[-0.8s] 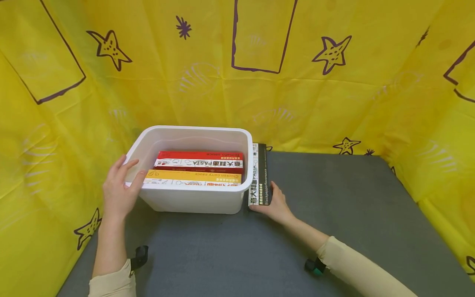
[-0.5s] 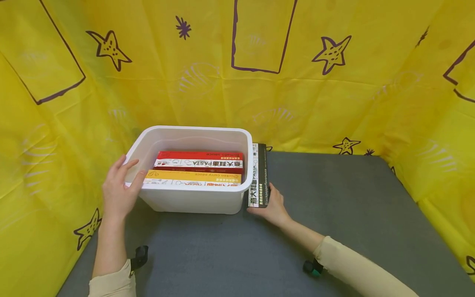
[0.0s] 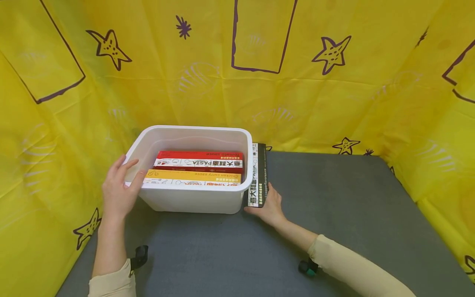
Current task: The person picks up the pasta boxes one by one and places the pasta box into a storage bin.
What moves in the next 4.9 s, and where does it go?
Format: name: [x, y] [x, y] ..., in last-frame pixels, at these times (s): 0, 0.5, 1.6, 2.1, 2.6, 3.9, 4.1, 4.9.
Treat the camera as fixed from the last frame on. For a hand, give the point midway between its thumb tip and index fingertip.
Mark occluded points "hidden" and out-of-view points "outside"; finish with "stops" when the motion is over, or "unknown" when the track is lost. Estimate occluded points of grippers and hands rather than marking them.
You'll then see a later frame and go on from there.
black pasta box: [258, 175] [259, 175] [271, 173] [278, 171] [286, 168] [299, 150] [295, 148] [262, 162]
right hand: [256, 197] [256, 196] [276, 188] [285, 181] [300, 174] [331, 160] [330, 158] [305, 164]

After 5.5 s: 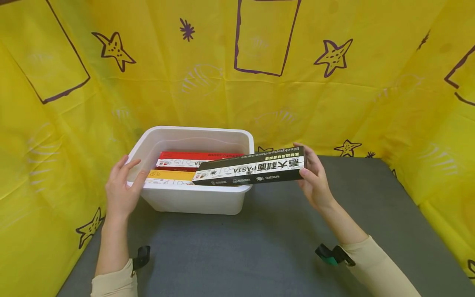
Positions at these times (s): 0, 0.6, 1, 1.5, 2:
black pasta box: [251, 166] [232, 167] [221, 167] [209, 169] [198, 170]
right hand: [295, 157] [276, 157] [266, 159] [255, 162] [241, 164]

